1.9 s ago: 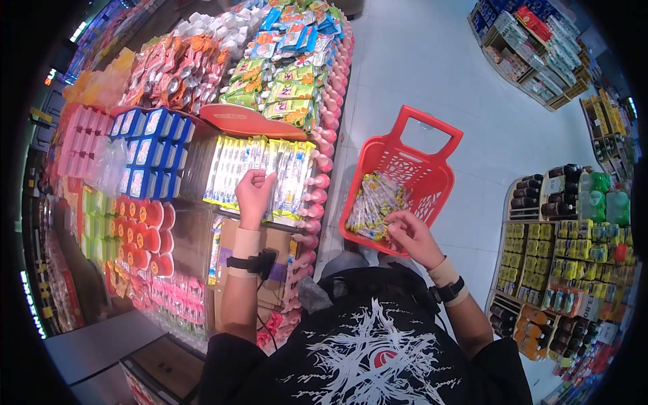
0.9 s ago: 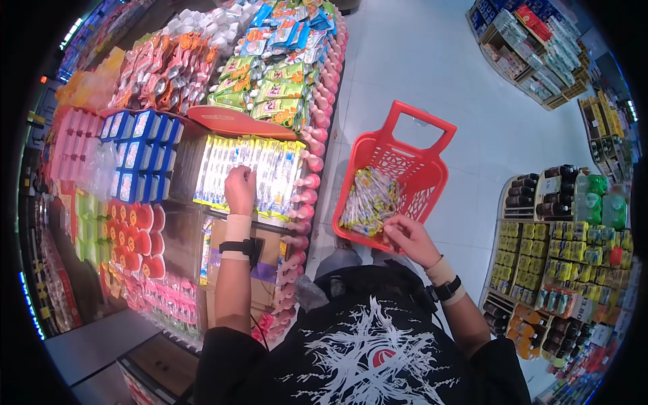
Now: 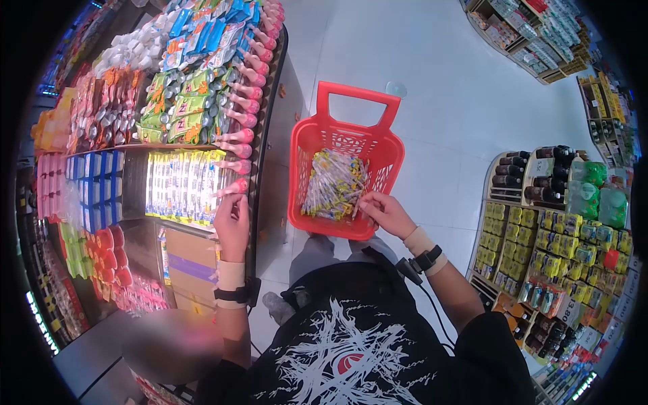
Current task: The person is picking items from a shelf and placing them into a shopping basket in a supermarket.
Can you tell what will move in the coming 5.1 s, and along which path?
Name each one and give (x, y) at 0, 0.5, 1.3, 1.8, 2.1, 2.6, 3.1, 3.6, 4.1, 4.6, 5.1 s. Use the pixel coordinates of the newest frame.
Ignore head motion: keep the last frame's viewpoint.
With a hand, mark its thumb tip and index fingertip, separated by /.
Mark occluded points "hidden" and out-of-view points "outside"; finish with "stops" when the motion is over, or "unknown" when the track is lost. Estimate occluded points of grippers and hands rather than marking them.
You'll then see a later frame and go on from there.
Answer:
long white snack stick with yellow ends: hidden hidden hidden hidden hidden (336, 174) (341, 180) (342, 190) (339, 193) (340, 195) (351, 187)
left hand: (244, 198)/(242, 197) (295, 213)/(293, 214) (315, 202)/(314, 205) (316, 185)/(314, 186) (321, 171)/(317, 167) (326, 168)/(321, 165) (334, 178)/(333, 177) (333, 190)/(332, 188) (328, 192)/(326, 189) (323, 182)/(322, 179) (344, 176)/(348, 176)
right hand: (363, 204)/(361, 206) (385, 195)/(383, 197) (361, 188)/(364, 188) (351, 184)/(355, 184) (350, 183)/(354, 184) (352, 180)/(351, 183) (345, 180)/(345, 182) (349, 185)/(354, 185) (352, 190)/(351, 193) (356, 198)/(353, 203) (366, 197)/(359, 201)

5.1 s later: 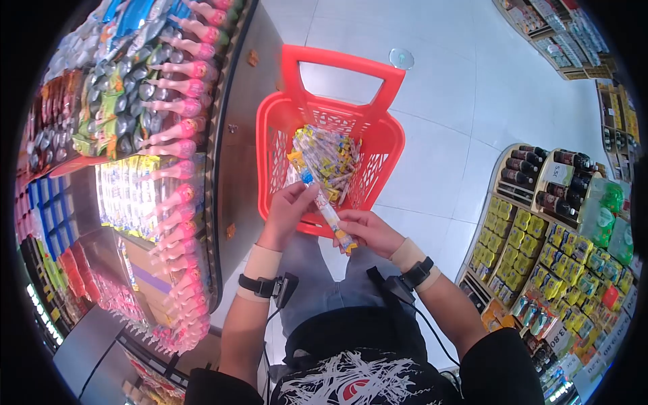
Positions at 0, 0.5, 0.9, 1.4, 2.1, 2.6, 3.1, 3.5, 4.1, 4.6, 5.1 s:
long white snack stick with yellow ends: (322, 202) (313, 234) (257, 282) (178, 347) (151, 365) (145, 363) (144, 355) (127, 341) (105, 227) (125, 203) (124, 203)
left hand: (312, 188)/(320, 185) (311, 221)/(316, 221) (251, 265)/(263, 249) (171, 343)/(175, 332) (137, 360)/(151, 352) (130, 354)/(142, 341) (144, 357)/(153, 351) (125, 347)/(132, 334) (104, 228)/(105, 226) (129, 199)/(125, 196) (128, 205)/(126, 203)
right hand: (341, 221)/(331, 223) (332, 263)/(315, 251) (277, 319)/(261, 301) (207, 375)/(193, 351) (178, 386)/(168, 370) (171, 392)/(167, 373) (172, 380)/(177, 374) (169, 376)/(168, 363) (198, 358)/(201, 350) (210, 358)/(213, 349) (217, 355)/(220, 347)

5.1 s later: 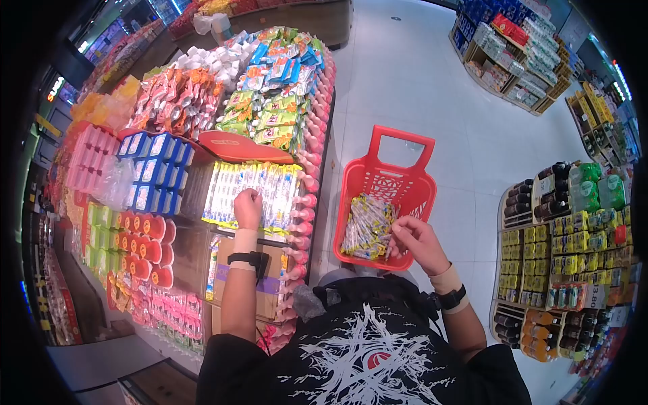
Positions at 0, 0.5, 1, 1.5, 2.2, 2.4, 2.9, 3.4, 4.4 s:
left hand: (258, 197)/(256, 196) (261, 189)/(256, 189) (320, 179)/(317, 176) (360, 204)/(345, 194) (343, 205)/(341, 208) (344, 206)/(345, 211) (347, 214)/(349, 217) (352, 213)/(353, 216) (363, 220)/(356, 217)
right hand: (397, 228)/(393, 232) (405, 222)/(400, 227) (428, 200)/(424, 204) (434, 205)/(441, 207) (420, 215)/(422, 220) (420, 215)/(420, 220) (423, 211)/(423, 216) (426, 206)/(427, 210) (429, 216)/(432, 213)

